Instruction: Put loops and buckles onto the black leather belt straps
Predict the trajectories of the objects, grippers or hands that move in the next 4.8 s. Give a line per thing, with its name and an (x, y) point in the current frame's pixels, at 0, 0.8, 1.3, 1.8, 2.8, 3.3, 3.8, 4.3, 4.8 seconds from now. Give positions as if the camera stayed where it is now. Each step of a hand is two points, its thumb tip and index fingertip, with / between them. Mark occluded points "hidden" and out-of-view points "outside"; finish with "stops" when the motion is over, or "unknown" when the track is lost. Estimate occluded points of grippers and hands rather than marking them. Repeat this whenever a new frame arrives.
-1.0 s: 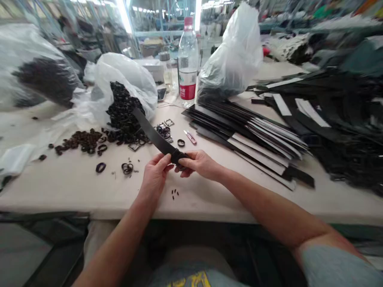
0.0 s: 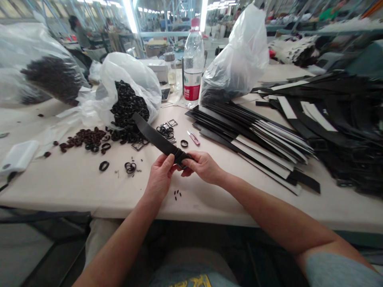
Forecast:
black leather belt strap with buckle: (157, 140) (129, 148) (137, 165) (223, 32) hidden hidden hidden hidden hidden
black leather belt strap: hidden hidden hidden hidden (252, 151) (251, 152) (219, 149) (216, 163) (198, 152)
left hand: (174, 155)/(176, 151) (180, 163)/(175, 158) (177, 161)/(171, 157) (185, 166)/(184, 164) (193, 175)/(196, 175) (193, 174)/(196, 175) (178, 157)/(175, 148) (173, 159)/(172, 158) (160, 148)/(168, 158)
right hand: (179, 162)/(180, 164) (185, 161)/(184, 162) (182, 164)/(182, 164) (301, 107)/(289, 119) (225, 147)/(227, 142) (224, 143)/(225, 142) (213, 143)/(214, 146) (199, 153)/(199, 156) (196, 151)/(191, 153)

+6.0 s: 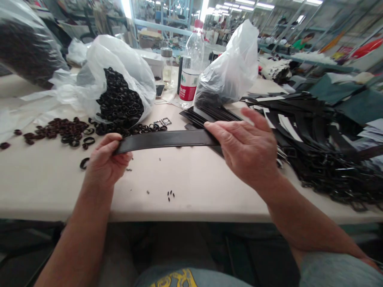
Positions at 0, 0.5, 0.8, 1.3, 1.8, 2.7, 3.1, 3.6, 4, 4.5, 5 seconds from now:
black leather belt strap: (194, 138) (210, 151) (209, 155) (220, 162) (239, 161) (234, 166) (233, 162) (230, 163) (231, 165) (233, 164) (237, 163)
black belt loop: (178, 144) (178, 144) (178, 144) (178, 144) (178, 144) (173, 148) (170, 159) (178, 159) hidden hidden hidden
metal belt buckle: (164, 140) (164, 140) (164, 140) (164, 140) (164, 140) (164, 140) (164, 140) (164, 140) (164, 140) (164, 140) (169, 159)
left hand: (120, 140)/(119, 139) (163, 154)/(160, 141) (161, 155)/(160, 142) (173, 163)/(174, 161) (178, 166)/(177, 171) (174, 148)/(167, 151) (169, 153)/(169, 152) (177, 158)/(175, 159) (180, 164)/(181, 162) (170, 150)/(170, 151) (169, 170)/(169, 158)
right hand: (220, 136)/(204, 124) (173, 164)/(172, 152) (171, 164)/(170, 152) (171, 164)/(176, 165) (194, 141)/(196, 142) (185, 150)/(187, 152) (182, 163)/(184, 163) (181, 161)/(185, 161) (178, 166)/(174, 159) (186, 153)/(191, 156) (190, 145)/(190, 144)

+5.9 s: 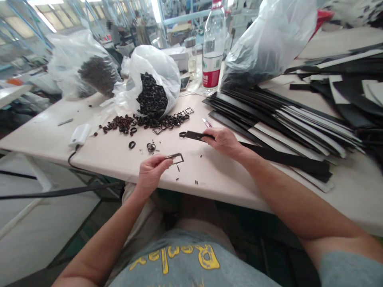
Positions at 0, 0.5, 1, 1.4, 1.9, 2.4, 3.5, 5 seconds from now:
black leather belt strap: (260, 151) (258, 155) (257, 156) (256, 157) (255, 156) (246, 158) (234, 168) (192, 144)
metal belt buckle: (177, 159) (181, 141) (183, 135) (193, 143) (197, 137) (186, 139) (192, 140) (193, 146)
left hand: (172, 161)/(171, 161) (178, 141)/(176, 141) (179, 130)/(178, 134) (193, 143)/(188, 143) (182, 137)/(187, 139) (183, 138)/(180, 138) (191, 143)/(187, 142) (188, 140)/(186, 142)
right hand: (202, 138)/(201, 138) (197, 142)/(194, 143) (198, 144)/(195, 146) (196, 150)/(194, 148) (194, 143)/(202, 148) (195, 150)/(196, 153) (193, 149)/(193, 154) unknown

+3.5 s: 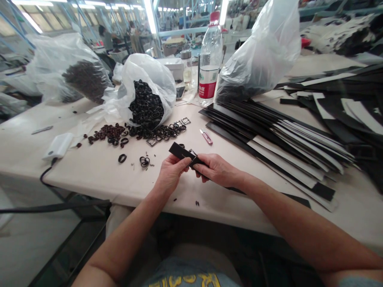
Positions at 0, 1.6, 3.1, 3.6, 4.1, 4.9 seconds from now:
black leather belt strap: (239, 189) (193, 159) (212, 140) (215, 144) (216, 140) (201, 130)
metal belt buckle: (192, 156) (194, 162) (181, 153) (190, 159) (200, 161) (201, 172)
left hand: (191, 159)/(186, 157) (188, 155)/(185, 157) (179, 156)/(176, 155) (191, 162)/(192, 163) (201, 168)/(201, 172) (201, 163)/(204, 172)

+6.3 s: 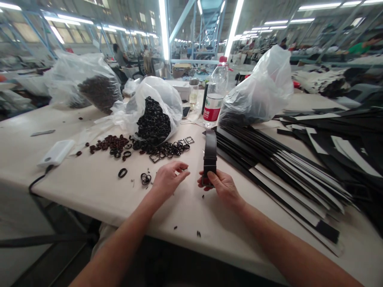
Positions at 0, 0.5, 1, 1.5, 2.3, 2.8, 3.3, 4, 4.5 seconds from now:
black leather belt strap: (210, 147) (204, 146) (195, 153) (192, 157) (194, 157) (192, 158) (196, 157) stops
black belt loop: (210, 159) (204, 160) (197, 168) (194, 169) (195, 168) (193, 170) (196, 169) stops
metal belt buckle: (208, 183) (206, 184) (200, 191) (202, 193) (200, 193) stops
black belt loop: (178, 170) (189, 161) (193, 173) (194, 176) (195, 176) (198, 181) stops
left hand: (190, 174)/(190, 171) (190, 166)/(190, 164) (194, 176)/(198, 175) (194, 180)/(195, 178) (191, 175)/(194, 175) (196, 183)/(197, 180) (194, 183)/(196, 177) (196, 185)/(197, 179) (194, 186)/(199, 184)
right hand: (207, 172)/(200, 174) (202, 175)/(204, 182) (197, 184)/(199, 192) (196, 186)/(200, 191) (196, 185)/(196, 190) (194, 187)/(198, 194) (194, 187)/(193, 191) (197, 188)/(195, 190) (197, 188)/(194, 189)

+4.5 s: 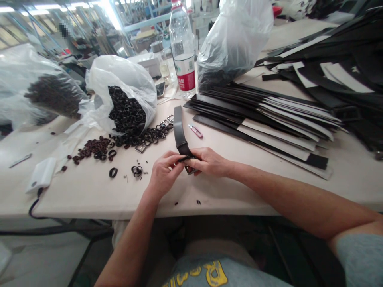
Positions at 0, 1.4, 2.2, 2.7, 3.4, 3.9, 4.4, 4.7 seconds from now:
black leather belt strap: (179, 133) (159, 138) (159, 141) (165, 145) outside outside hidden hidden
black belt loop: (182, 145) (175, 153) hidden hidden hidden hidden hidden hidden
left hand: (183, 162)/(188, 159) (171, 147)/(177, 149) (184, 155)/(186, 151) (189, 159)/(190, 155) (200, 170)/(197, 157) (199, 174)/(200, 164) (206, 174)/(203, 166) (205, 177)/(206, 168)
right hand: (184, 164)/(184, 165) (187, 164)/(189, 171) (188, 162)/(188, 168) (186, 167)/(180, 161) outside outside unknown

